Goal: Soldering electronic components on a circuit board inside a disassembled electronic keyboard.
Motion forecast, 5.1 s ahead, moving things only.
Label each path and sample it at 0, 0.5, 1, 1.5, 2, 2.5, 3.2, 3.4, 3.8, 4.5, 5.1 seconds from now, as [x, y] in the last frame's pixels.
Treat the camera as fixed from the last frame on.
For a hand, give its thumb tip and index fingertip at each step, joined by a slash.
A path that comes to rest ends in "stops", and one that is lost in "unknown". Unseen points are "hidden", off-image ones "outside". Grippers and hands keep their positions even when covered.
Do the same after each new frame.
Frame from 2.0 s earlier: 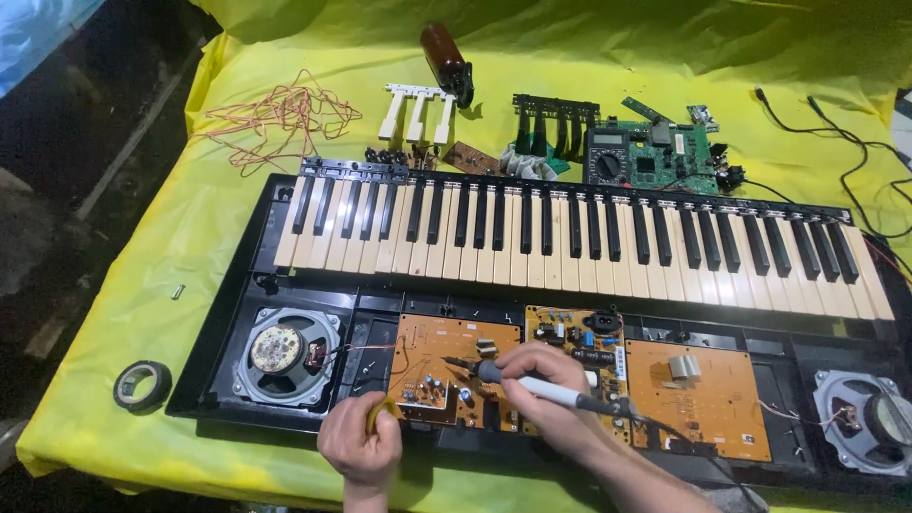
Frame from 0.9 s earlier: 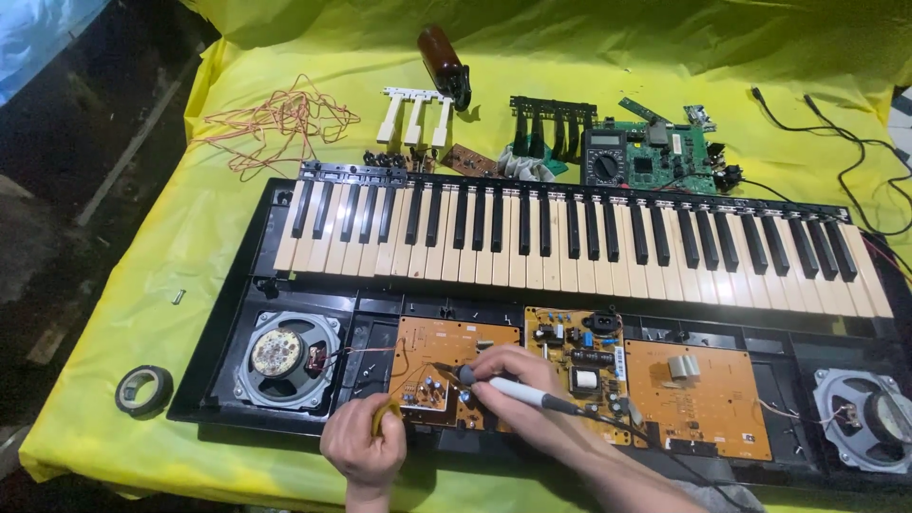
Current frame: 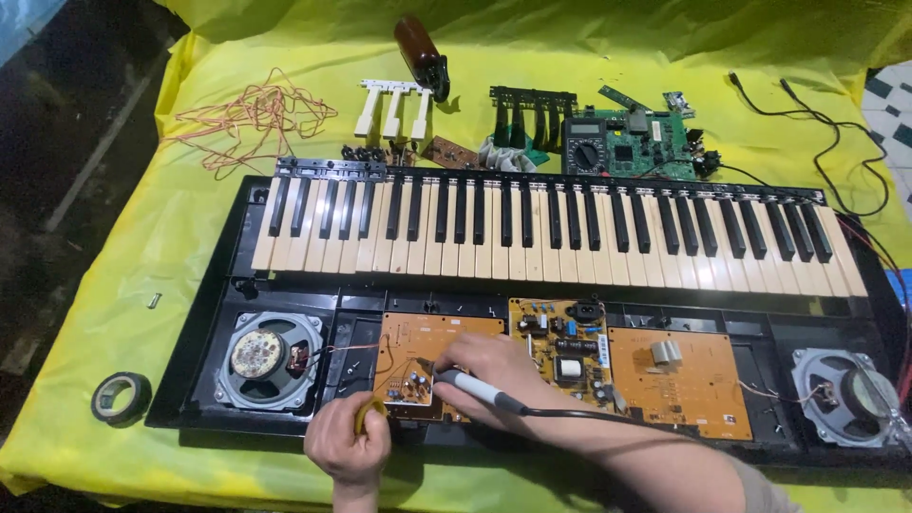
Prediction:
gray and white soldering iron: [472, 388] [456, 385] [696, 496] [680, 499] [657, 478] [608, 403] [539, 303] [513, 300] [488, 298] [479, 326] [478, 327]
gray cleaning cloth: [697, 482] [697, 482] [697, 482] [697, 482] [634, 475] [598, 458] stops
right hand: [436, 386]/[440, 371] [422, 384]/[429, 371] [598, 472]/[596, 465] [668, 512]/[663, 464] [632, 493]/[634, 483] [582, 413]/[575, 398] [582, 257]/[544, 278] [554, 256]/[502, 275] [479, 293]/[474, 289] [441, 332]/[450, 335] [443, 332]/[451, 335]

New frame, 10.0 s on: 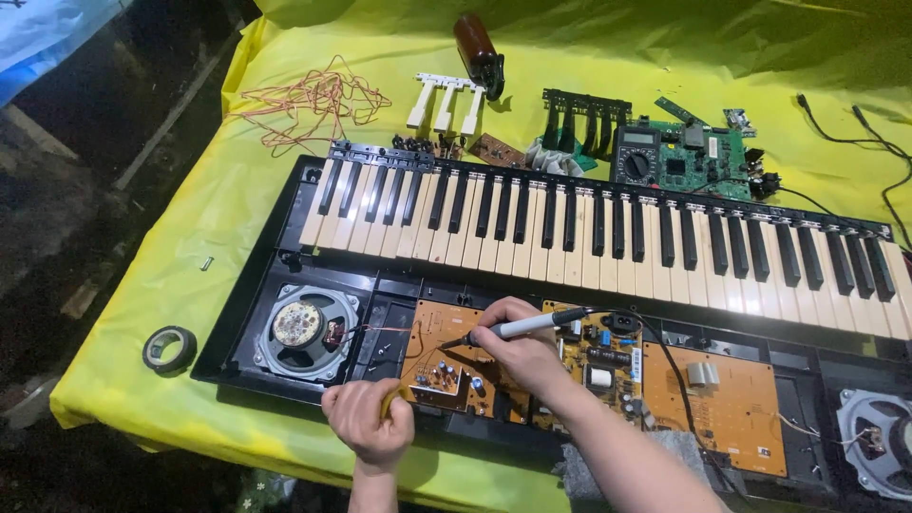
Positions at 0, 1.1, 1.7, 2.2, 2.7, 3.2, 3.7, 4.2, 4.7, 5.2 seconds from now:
gray and white soldering iron: [513, 329] [509, 331] [502, 333] [498, 337] [497, 337] [495, 337] stops
yellow solder wire spool: [392, 402] [391, 401] [354, 407] [353, 399] stops
left hand: [385, 393]/[401, 387] [386, 392]/[400, 387] [349, 403]/[360, 394] [351, 394]/[364, 387] stops
right hand: [474, 329]/[480, 335] [472, 332]/[477, 337] [462, 340]/[468, 338] [459, 344]/[464, 343] [459, 345]/[463, 344] [458, 345]/[464, 342] stops

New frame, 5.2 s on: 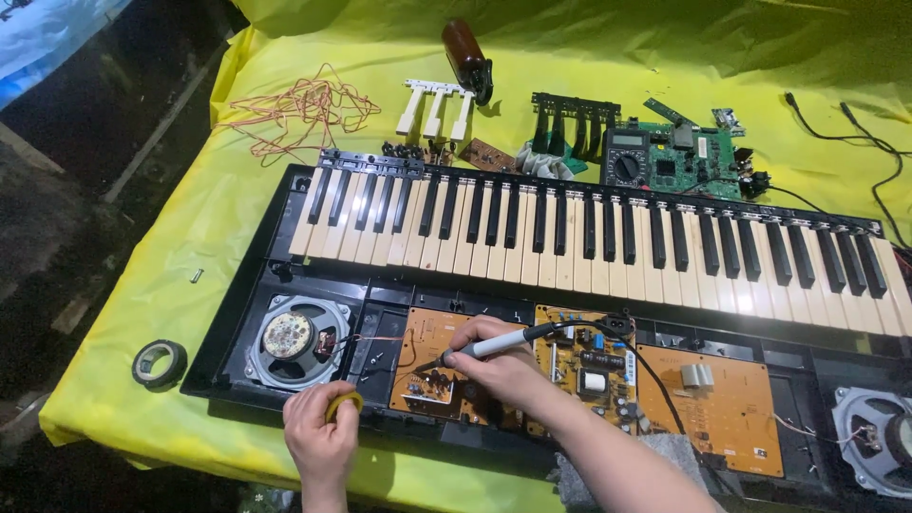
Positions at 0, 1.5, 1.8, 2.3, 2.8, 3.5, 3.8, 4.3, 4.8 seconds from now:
gray and white soldering iron: [483, 348] [509, 358] [506, 369] [511, 357] [530, 338] [538, 329] [531, 342] [507, 335] [498, 341]
yellow solder wire spool: [343, 406] [431, 403] [463, 380] [466, 373] [464, 380] [441, 395] [361, 413] [352, 402] [357, 395]
left hand: [343, 402]/[352, 393] [432, 412]/[423, 410] [467, 395]/[465, 387] [471, 385]/[463, 382] [465, 394]/[457, 391] [439, 404]/[433, 400] [360, 410]/[365, 404] [359, 393]/[359, 383] [363, 389]/[366, 375]
right hand: [447, 357]/[454, 356] [482, 348]/[463, 357] [472, 373]/[454, 365] [478, 352]/[477, 362] [500, 326]/[499, 344] [530, 303]/[512, 324] [539, 320]/[496, 341] [466, 341]/[470, 334] [460, 354]/[468, 335]

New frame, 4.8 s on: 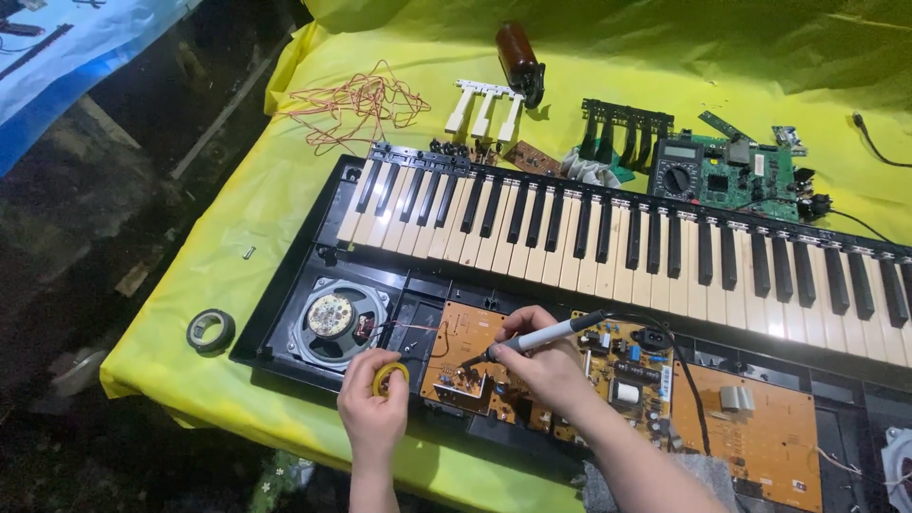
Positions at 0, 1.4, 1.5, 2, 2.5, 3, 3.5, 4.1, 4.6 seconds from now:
gray and white soldering iron: [532, 341] [514, 351] [515, 344] [503, 372] [500, 367] [524, 348] [514, 308] [504, 310] [506, 307]
right hand: [492, 350]/[502, 331] [478, 359]/[483, 336] [480, 355]/[483, 331] [469, 375]/[470, 355] [468, 370]/[468, 352] [487, 350]/[480, 339] [470, 335]/[477, 311] [466, 330]/[476, 320] [466, 329]/[476, 318]

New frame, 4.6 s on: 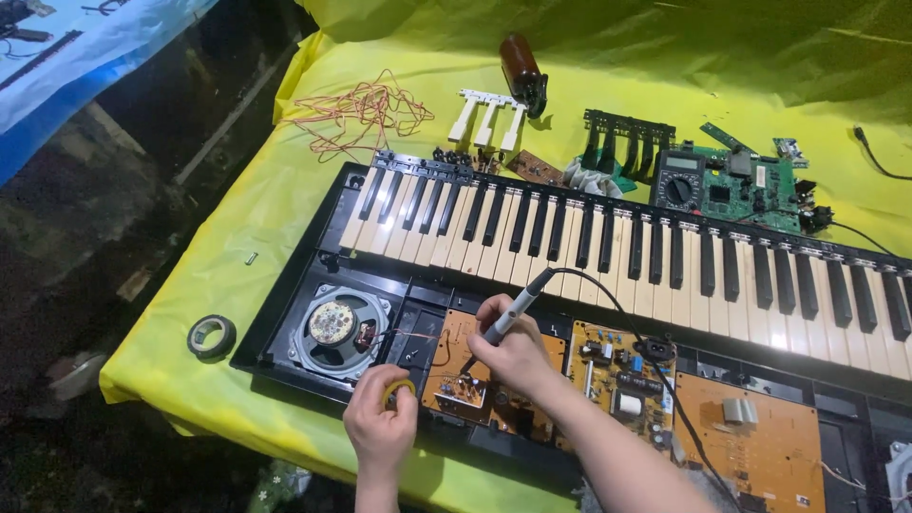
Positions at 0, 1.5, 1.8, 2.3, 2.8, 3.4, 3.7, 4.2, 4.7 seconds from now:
gray and white soldering iron: [509, 316] [502, 329] [503, 330] [502, 333] stops
yellow solder wire spool: [398, 393] [379, 395] [382, 395] [379, 395] [378, 396] [379, 397] stops
left hand: [397, 389]/[406, 379] [379, 389]/[388, 380] stops
right hand: [468, 338]/[478, 327] [460, 348]/[471, 337] [460, 349]/[471, 338] [460, 349]/[470, 338] [459, 354]/[469, 346] stops

